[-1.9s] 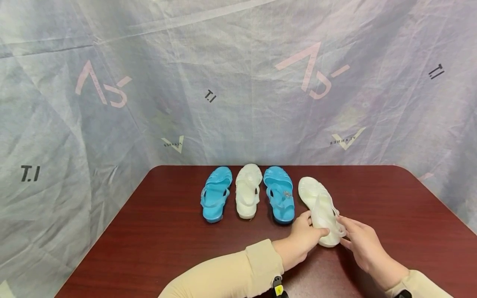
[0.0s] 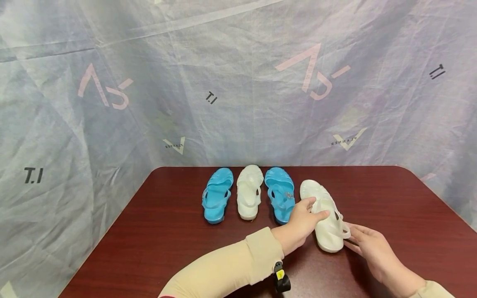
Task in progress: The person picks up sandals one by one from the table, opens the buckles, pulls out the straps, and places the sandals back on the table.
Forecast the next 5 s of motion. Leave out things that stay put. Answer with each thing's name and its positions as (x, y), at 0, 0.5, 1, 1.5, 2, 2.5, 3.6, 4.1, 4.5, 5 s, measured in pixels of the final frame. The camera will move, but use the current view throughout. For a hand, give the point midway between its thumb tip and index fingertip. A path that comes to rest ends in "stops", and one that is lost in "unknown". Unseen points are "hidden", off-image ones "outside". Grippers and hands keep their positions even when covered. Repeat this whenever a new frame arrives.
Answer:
left hand: (325, 205) (341, 200) (344, 212) (338, 216) (336, 219) stops

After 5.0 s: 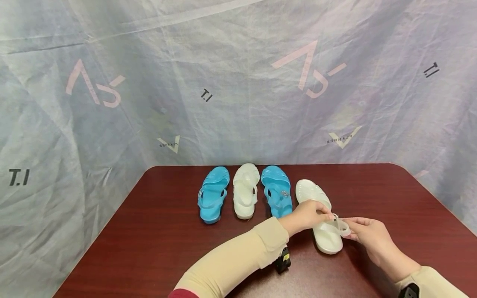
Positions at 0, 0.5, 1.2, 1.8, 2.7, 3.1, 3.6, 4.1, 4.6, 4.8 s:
right hand: (339, 222) (341, 220) (342, 219) (340, 219) (339, 222) (339, 221) (338, 220) (338, 217) (334, 213) (334, 214)

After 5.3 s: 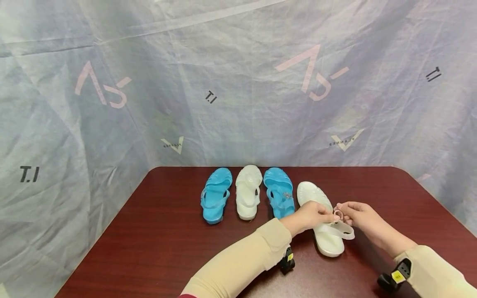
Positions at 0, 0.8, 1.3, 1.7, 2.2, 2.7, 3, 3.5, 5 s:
left hand: (338, 222) (337, 219) (332, 217) (333, 218) (330, 215) (330, 218) (327, 216) (325, 214) (313, 212)

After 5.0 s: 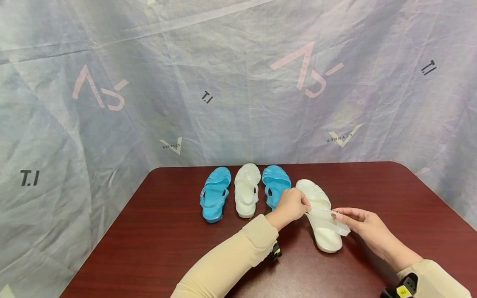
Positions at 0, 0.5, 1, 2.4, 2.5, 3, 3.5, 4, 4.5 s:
left hand: (312, 209) (321, 209) (332, 214) (314, 221) (315, 222) stops
right hand: (335, 214) (333, 214) (332, 213) (335, 231) stops

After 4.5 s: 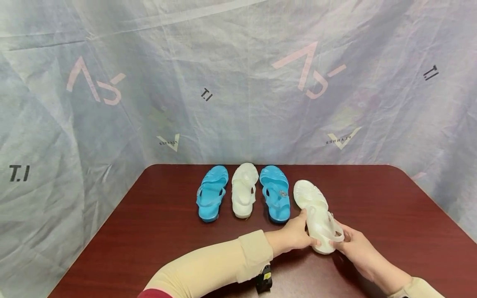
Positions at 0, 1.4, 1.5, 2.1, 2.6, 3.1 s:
white sandal: (316, 216) (316, 213) (315, 212) (314, 208) (314, 206) (313, 203)
left hand: (315, 225) (314, 221) (314, 221) (312, 216) (312, 214) (311, 212)
right hand: (331, 232) (330, 228) (330, 227) (327, 223) (326, 220) (327, 217)

